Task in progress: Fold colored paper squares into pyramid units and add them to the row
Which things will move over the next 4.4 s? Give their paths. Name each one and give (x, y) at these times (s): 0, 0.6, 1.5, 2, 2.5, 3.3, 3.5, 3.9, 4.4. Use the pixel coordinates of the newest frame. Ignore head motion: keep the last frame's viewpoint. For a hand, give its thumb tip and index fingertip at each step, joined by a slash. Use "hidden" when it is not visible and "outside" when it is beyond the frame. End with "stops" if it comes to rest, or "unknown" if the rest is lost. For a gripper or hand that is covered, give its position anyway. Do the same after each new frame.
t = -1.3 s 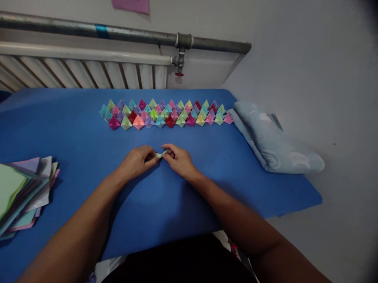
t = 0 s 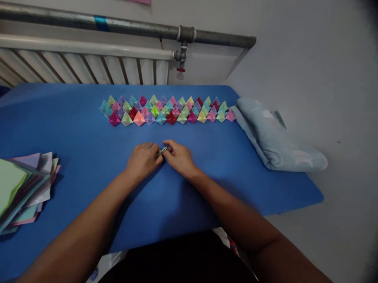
light green folded paper: (164, 149) (166, 149) (157, 138) (155, 137) (158, 140) (158, 145) (157, 146) (159, 148) (160, 151)
left hand: (161, 154)/(159, 155) (158, 153)/(159, 154) (152, 143)/(154, 147) (151, 142)/(150, 146) (154, 145)/(156, 150) (155, 138)/(152, 142) (153, 137)/(151, 144) (155, 139)/(152, 143) (158, 141)/(154, 148)
right hand: (165, 151)/(161, 143) (165, 151)/(159, 144) (159, 144)/(163, 134) (158, 145)/(155, 142) (162, 143)/(160, 148) (161, 143)/(160, 145) (158, 144)/(158, 146) (158, 146)/(157, 147) (161, 148)/(157, 150)

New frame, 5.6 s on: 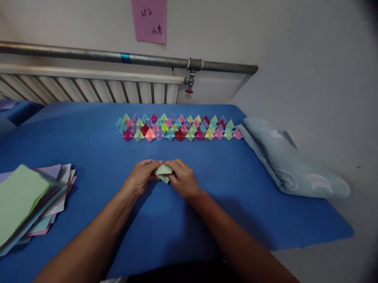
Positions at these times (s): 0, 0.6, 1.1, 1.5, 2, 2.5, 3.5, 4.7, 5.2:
light green folded paper: (164, 172) (161, 171) (163, 173) (166, 168) (165, 169) (163, 174) (161, 168) (156, 176) (153, 183)
left hand: (165, 160)/(161, 165) (163, 160)/(159, 162) (166, 162)/(163, 163) (167, 164)/(164, 165) (168, 168)/(163, 169) (167, 165)/(164, 170) (164, 158)/(158, 167) (162, 164)/(155, 170) (160, 172)/(156, 177)
right hand: (168, 169)/(161, 164) (171, 170)/(163, 161) (164, 169)/(165, 173) (168, 166)/(168, 168) (168, 164)/(169, 168) (164, 168)/(168, 172) (158, 177)/(162, 179) (168, 172)/(172, 176) (158, 187)/(154, 188)

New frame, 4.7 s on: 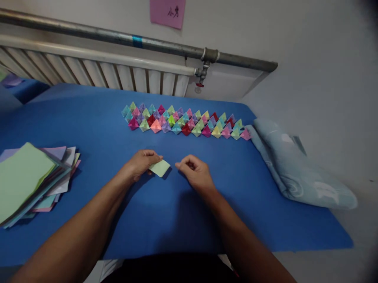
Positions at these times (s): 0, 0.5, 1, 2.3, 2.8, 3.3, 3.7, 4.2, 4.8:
light green folded paper: (160, 167) (156, 175) (159, 181) (160, 185) stops
left hand: (168, 156)/(160, 162) (164, 164)/(160, 168) (152, 195)/(162, 188) (154, 195)/(159, 193) (154, 192)/(159, 191) (154, 193)/(162, 187) (156, 193)/(160, 188) (156, 191)/(158, 190) (156, 187)/(162, 178)
right hand: (173, 165)/(176, 170) (162, 179)/(157, 179) (162, 193)/(157, 193) (170, 192)/(161, 188) (169, 194)/(161, 188) (166, 190)/(162, 186) (166, 192)/(162, 186) (168, 187)/(164, 186) (167, 181)/(166, 184)

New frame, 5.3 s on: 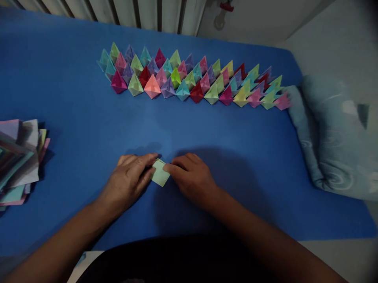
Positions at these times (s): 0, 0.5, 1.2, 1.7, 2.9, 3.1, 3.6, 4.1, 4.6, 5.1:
light green folded paper: (161, 172) (161, 172) (160, 173) (162, 174) (171, 172) (172, 172) (170, 175) stops
left hand: (154, 169)/(159, 154) (158, 162)/(159, 147) (145, 184)/(162, 172) (157, 167)/(163, 162) (171, 181)/(162, 176) (169, 177)/(162, 176) (165, 173)/(169, 169) (161, 186)/(169, 182) (167, 183)/(168, 182) (162, 182)/(170, 180)
right hand: (171, 167)/(163, 168) (170, 167)/(163, 168) (174, 171)/(161, 167) (184, 176)/(168, 169) (177, 176)/(179, 179) (178, 176)/(179, 181) (177, 173)/(178, 175) (181, 183)/(171, 175) (181, 188)/(168, 184) (182, 184)/(175, 179)

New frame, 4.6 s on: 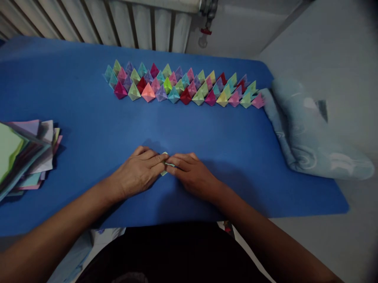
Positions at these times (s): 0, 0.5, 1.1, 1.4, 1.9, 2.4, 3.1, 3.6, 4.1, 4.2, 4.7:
left hand: (162, 167)/(163, 168) (158, 168)/(165, 167) (160, 171)/(167, 164) (158, 165)/(167, 163) (161, 168)/(166, 163) (161, 166)/(164, 159) (160, 162)/(163, 160) (159, 165)/(164, 163) (160, 165)/(159, 168) (160, 165)/(162, 167) (161, 159)/(168, 152)
right hand: (174, 172)/(163, 171) (175, 169)/(169, 165) (176, 168)/(169, 163) (178, 165)/(170, 161) (176, 165)/(171, 164) (172, 166)/(170, 166) (175, 162)/(172, 164) stops

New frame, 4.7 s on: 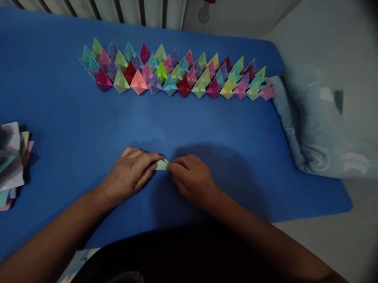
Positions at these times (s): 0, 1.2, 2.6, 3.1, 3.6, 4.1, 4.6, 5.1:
light green folded paper: (162, 164) (161, 164) (162, 161) (168, 166) (168, 168) (169, 164) (160, 129) (165, 132)
left hand: (156, 167)/(164, 158) (158, 165)/(165, 149) (157, 184)/(165, 166) (157, 179)/(165, 162) (168, 170)/(170, 164) (165, 167)/(170, 162) (157, 133)/(158, 140) (167, 130)/(165, 125)
right hand: (172, 168)/(167, 170) (172, 169)/(165, 166) (174, 183)/(167, 169) (178, 187)/(171, 171) (194, 185)/(187, 175) (190, 172)/(183, 165) (172, 121)/(174, 126) (171, 130)/(164, 129)

